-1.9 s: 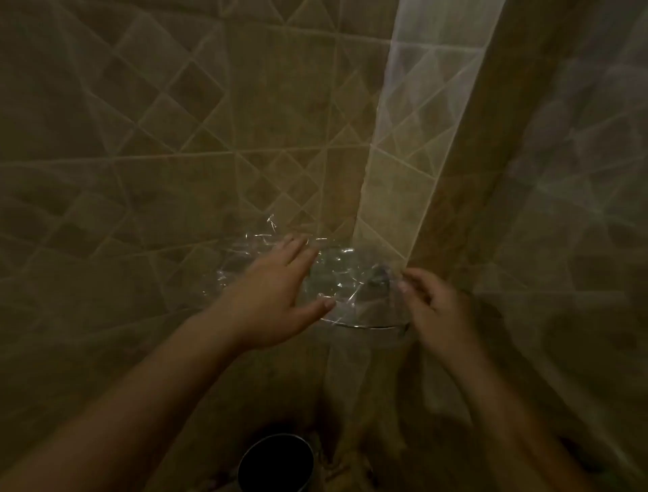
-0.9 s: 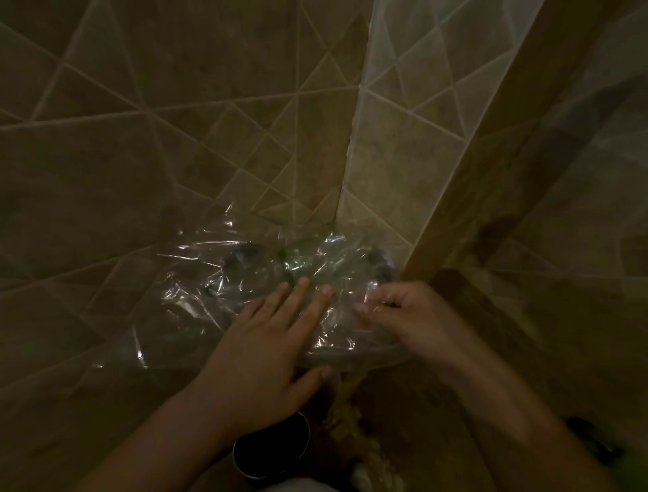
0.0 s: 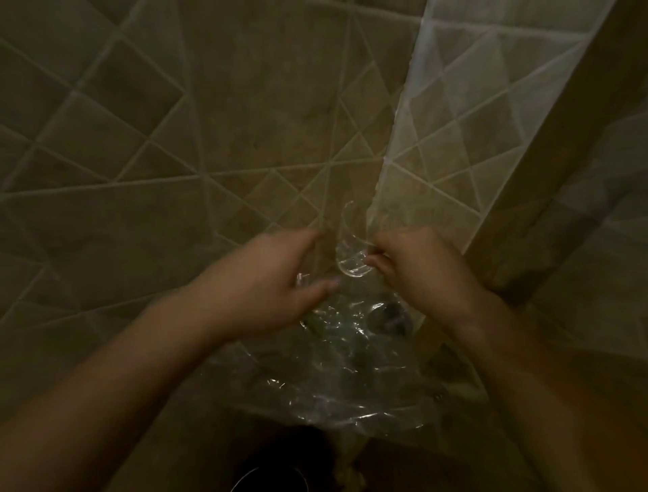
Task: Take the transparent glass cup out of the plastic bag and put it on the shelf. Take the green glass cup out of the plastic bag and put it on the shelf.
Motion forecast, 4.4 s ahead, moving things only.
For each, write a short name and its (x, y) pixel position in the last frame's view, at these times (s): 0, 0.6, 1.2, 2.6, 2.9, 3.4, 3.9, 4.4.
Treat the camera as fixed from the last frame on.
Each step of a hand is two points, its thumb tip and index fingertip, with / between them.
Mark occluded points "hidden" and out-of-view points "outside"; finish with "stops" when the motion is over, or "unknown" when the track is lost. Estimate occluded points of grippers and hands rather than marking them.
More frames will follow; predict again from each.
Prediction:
transparent glass cup: (362, 241) (350, 261) (356, 266) stops
green glass cup: (333, 330) (333, 330) (333, 330) (358, 349) (441, 315) (307, 276) (304, 288) (303, 290)
clear plastic bag: (309, 355) (309, 355) (309, 355) (277, 364) (284, 367) (283, 374) (278, 367) (278, 365)
left hand: (340, 285)/(329, 233) (354, 265)/(343, 237) (354, 278)/(343, 248) (326, 376)/(330, 338) (337, 388)/(342, 337) (340, 390)/(330, 342) (319, 383)/(309, 337) (305, 369)/(308, 342)
right hand: (367, 257)/(372, 262) (358, 277)/(359, 275) (357, 280)/(372, 254) (368, 346)/(365, 355) (449, 336)/(449, 336) (319, 295)/(322, 292) (320, 300)/(325, 304) (324, 297)/(321, 298)

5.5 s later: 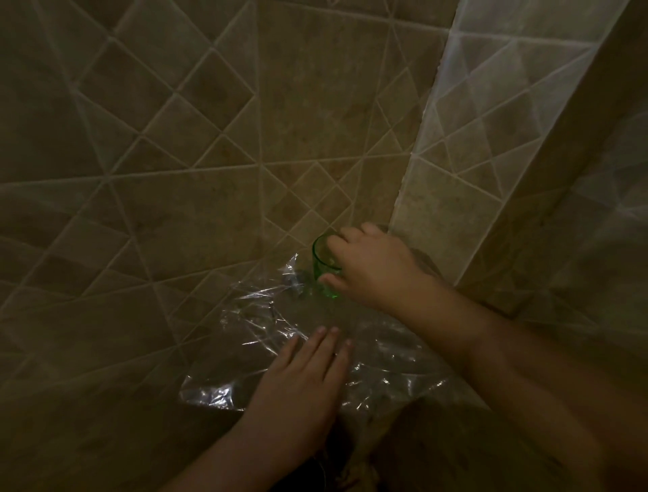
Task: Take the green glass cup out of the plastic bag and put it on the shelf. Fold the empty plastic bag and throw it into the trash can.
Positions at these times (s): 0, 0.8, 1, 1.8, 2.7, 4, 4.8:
clear plastic bag: (309, 347) (294, 355) (300, 382) (333, 289) (421, 436) outside (452, 480)
left hand: (323, 413)/(336, 357) (304, 445)/(332, 380) outside/(317, 423) (227, 314)/(276, 315) (301, 445)/(303, 403) (360, 371)/(354, 307) outside/(394, 479)
right hand: (319, 275)/(331, 244) (334, 270)/(311, 241) (334, 273)/(314, 242) (445, 343)/(403, 304) (527, 447)/(556, 403) (460, 479)/(449, 478) outside/(493, 462)

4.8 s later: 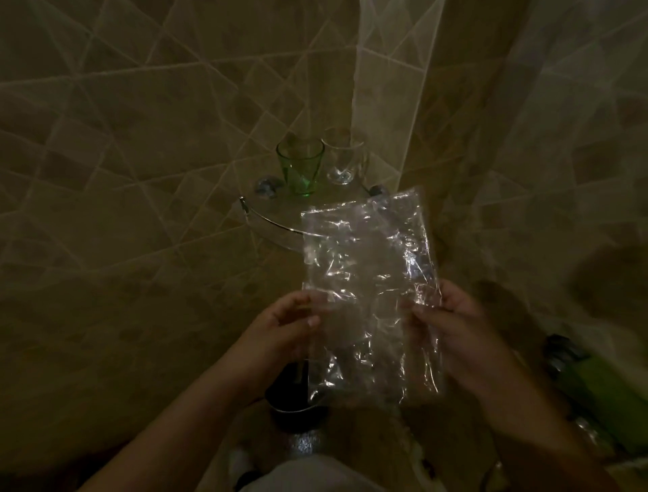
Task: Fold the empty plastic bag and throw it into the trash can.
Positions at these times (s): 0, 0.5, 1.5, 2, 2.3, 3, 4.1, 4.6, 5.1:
clear plastic bag: (372, 299) (367, 300) (350, 321) (353, 328) (352, 316) (337, 364) (281, 372) (292, 394) (294, 393)
left hand: (321, 323)/(327, 301) (332, 323)/(344, 301) (321, 327)/(328, 312) (307, 324)/(322, 317) (296, 316)/(308, 296) (279, 323)/(289, 291) (279, 395)/(279, 395) (287, 407)/(286, 408) (292, 407)/(285, 413)
right hand: (410, 311)/(406, 287) (407, 312)/(400, 295) (396, 337)/(391, 316) (403, 325)/(396, 322) (416, 322)/(402, 302) (392, 346)/(392, 338) (312, 392)/(310, 389) (309, 402)/(308, 405) (313, 406)/(314, 409)

